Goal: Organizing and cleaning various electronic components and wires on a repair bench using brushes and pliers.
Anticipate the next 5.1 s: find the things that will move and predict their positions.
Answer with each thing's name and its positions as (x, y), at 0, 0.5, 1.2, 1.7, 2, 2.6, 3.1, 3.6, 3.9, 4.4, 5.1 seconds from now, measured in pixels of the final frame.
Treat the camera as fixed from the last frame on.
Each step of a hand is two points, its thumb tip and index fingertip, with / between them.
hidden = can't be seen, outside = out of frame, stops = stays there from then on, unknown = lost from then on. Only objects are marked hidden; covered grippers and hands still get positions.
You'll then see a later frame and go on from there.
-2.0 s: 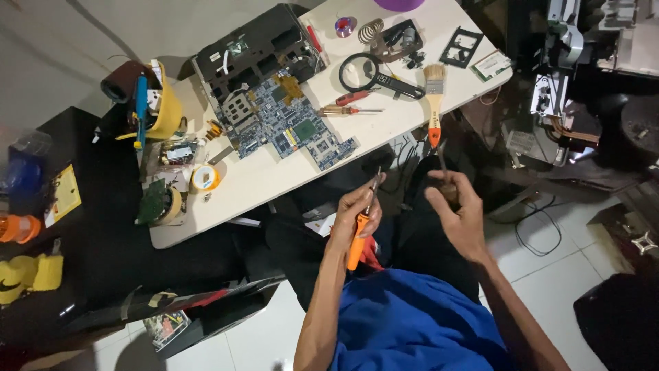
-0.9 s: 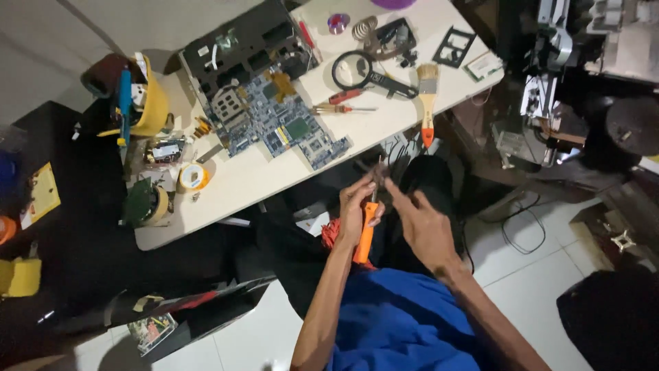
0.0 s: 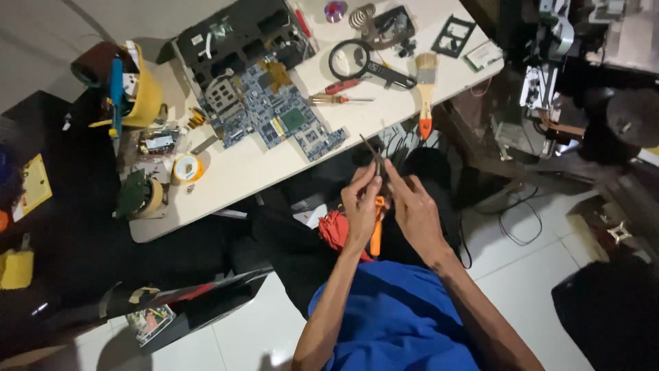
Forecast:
orange-handled soldering iron: (379, 206) (378, 206) (373, 206) (364, 208) (364, 208) (367, 207) (364, 206) (366, 208) stops
thin metal file with brown handle: (380, 161) (378, 163) (374, 173) (373, 179) (378, 174) (374, 174) (372, 175) (375, 172) (381, 169) (383, 171) (376, 177)
left hand: (378, 179)/(375, 163) (380, 180)/(376, 166) (376, 180)/(374, 172) (365, 186)/(370, 178) (356, 184)/(372, 170) (373, 184)/(381, 165) (371, 179)/(368, 159) (373, 180)/(375, 164) (379, 183)/(379, 167) (375, 180)/(380, 166) (372, 185)/(376, 169)
right hand: (398, 192)/(386, 165) (395, 194)/(382, 169) (394, 201)/(381, 179) (393, 203)/(380, 185) (397, 198)/(383, 179) (394, 198)/(381, 179) (395, 205)/(379, 181) (397, 202)/(379, 178) (403, 200)/(385, 172) (402, 200)/(386, 173) (399, 208)/(381, 183)

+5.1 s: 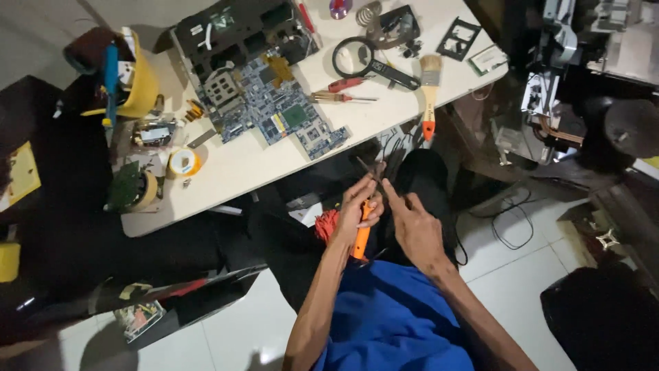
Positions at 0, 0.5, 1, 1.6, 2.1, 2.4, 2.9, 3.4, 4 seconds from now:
orange-handled soldering iron: (367, 211) (368, 214) (369, 210) (370, 212) (371, 211) (370, 212) (374, 215) (376, 211) (374, 200)
thin metal file with brown handle: (378, 178) (377, 182) (378, 178) (393, 170) (383, 165) (380, 168) (390, 167) (406, 150) (398, 160)
right hand: (400, 211)/(383, 184) (398, 214)/(383, 186) (399, 210)/(384, 185) (404, 200)/(396, 174) (402, 195)/(387, 170) (397, 200)/(382, 173) (406, 201)/(394, 172) (390, 166)/(399, 182) (407, 173)/(400, 157)

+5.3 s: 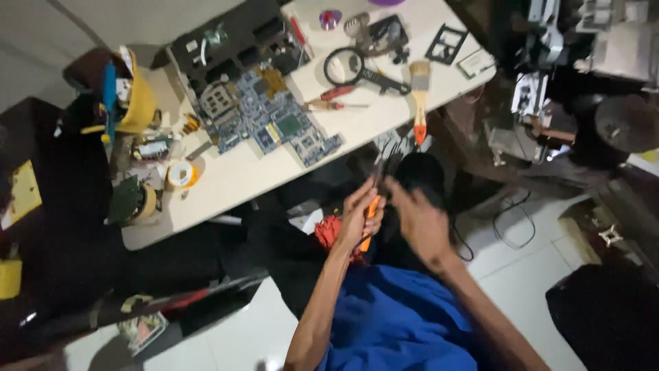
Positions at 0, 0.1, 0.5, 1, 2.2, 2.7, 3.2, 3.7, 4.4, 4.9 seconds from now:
orange-handled soldering iron: (372, 206) (375, 207) (370, 208) (367, 211) (372, 212) (371, 213) (368, 212) (365, 212) (360, 210) (360, 215)
thin metal file with brown handle: (384, 178) (388, 165) (385, 174) (385, 173) (380, 184) (379, 186) (378, 183) (377, 185) (374, 180) (393, 162)
left hand: (375, 190)/(374, 174) (380, 190)/(378, 171) (374, 190)/(381, 173) (363, 199)/(372, 189) (379, 195)/(374, 179) (378, 195)/(372, 180) (371, 196)/(376, 179) (362, 195)/(372, 186) (355, 195)/(368, 181) (355, 197)/(369, 184)
right hand: (396, 203)/(388, 182) (400, 190)/(390, 166) (399, 200)/(389, 177) (397, 196)/(386, 174) (397, 208)/(386, 184) (395, 209)/(384, 189) (397, 205)/(386, 185) (395, 206)/(383, 186) (387, 206)/(378, 184) (394, 183)/(394, 163)

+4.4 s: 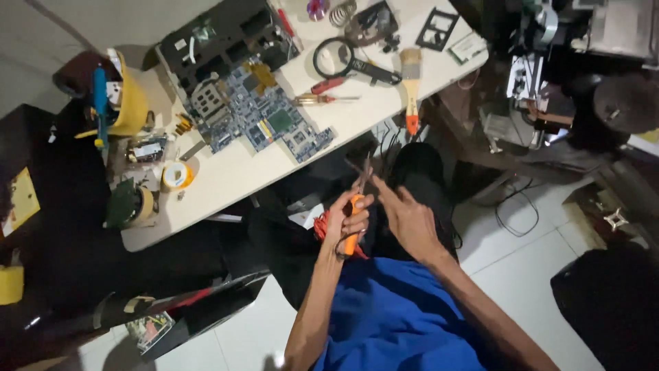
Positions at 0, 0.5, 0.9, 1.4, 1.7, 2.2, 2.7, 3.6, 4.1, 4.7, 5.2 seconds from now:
orange-handled soldering iron: (356, 206) (356, 211) (363, 203) (372, 196) (372, 197) (366, 197) stops
thin metal file with brown handle: (369, 176) (387, 158) (397, 168) (401, 160) (399, 156) (380, 173) (370, 176) (379, 160) (378, 161) (369, 176) (371, 177)
left hand: (351, 191)/(364, 177) (350, 194)/(363, 181) (361, 188)/(371, 171) (385, 197)/(372, 166) (380, 197)/(374, 176) (374, 192)/(372, 175) stops
right hand: (382, 202)/(373, 180) (388, 179)/(388, 158) (383, 178)/(385, 191) (377, 175)/(384, 187) (376, 174)/(382, 179) (398, 199)/(384, 174) (392, 206)/(376, 180) (395, 186)/(383, 161) (393, 187)/(380, 164) (388, 202)/(373, 178) (392, 202)/(376, 177)

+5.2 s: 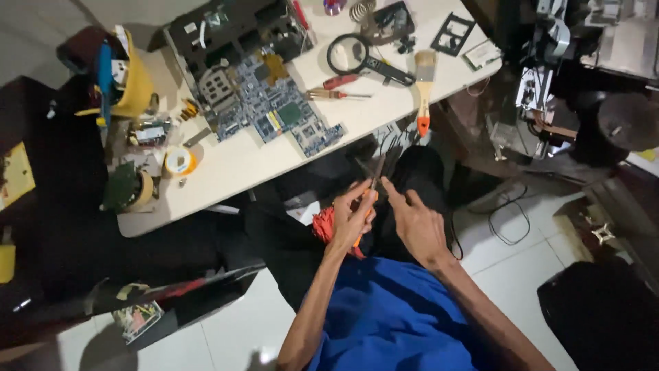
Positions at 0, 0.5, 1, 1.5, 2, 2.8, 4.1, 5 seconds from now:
orange-handled soldering iron: (368, 200) (368, 196) (367, 196) (370, 202) (365, 198) (366, 196) (361, 204) (354, 207)
thin metal file with brown handle: (378, 178) (375, 180) (376, 178) (385, 168) (383, 180) (378, 178) (423, 172) hidden
left hand: (375, 193)/(371, 181) (376, 198)/(372, 179) (375, 195)/(372, 179) (367, 195)/(371, 180) (378, 194)/(370, 184) (378, 194)/(373, 184) (359, 192)/(367, 175) (351, 197)/(361, 177)
right hand: (397, 205)/(383, 178) (396, 207)/(382, 185) (396, 205)/(382, 183) (397, 197)/(385, 171) (400, 210)/(384, 184) (399, 209)/(384, 181) (420, 189)/(421, 169) (480, 52)/(481, 38)

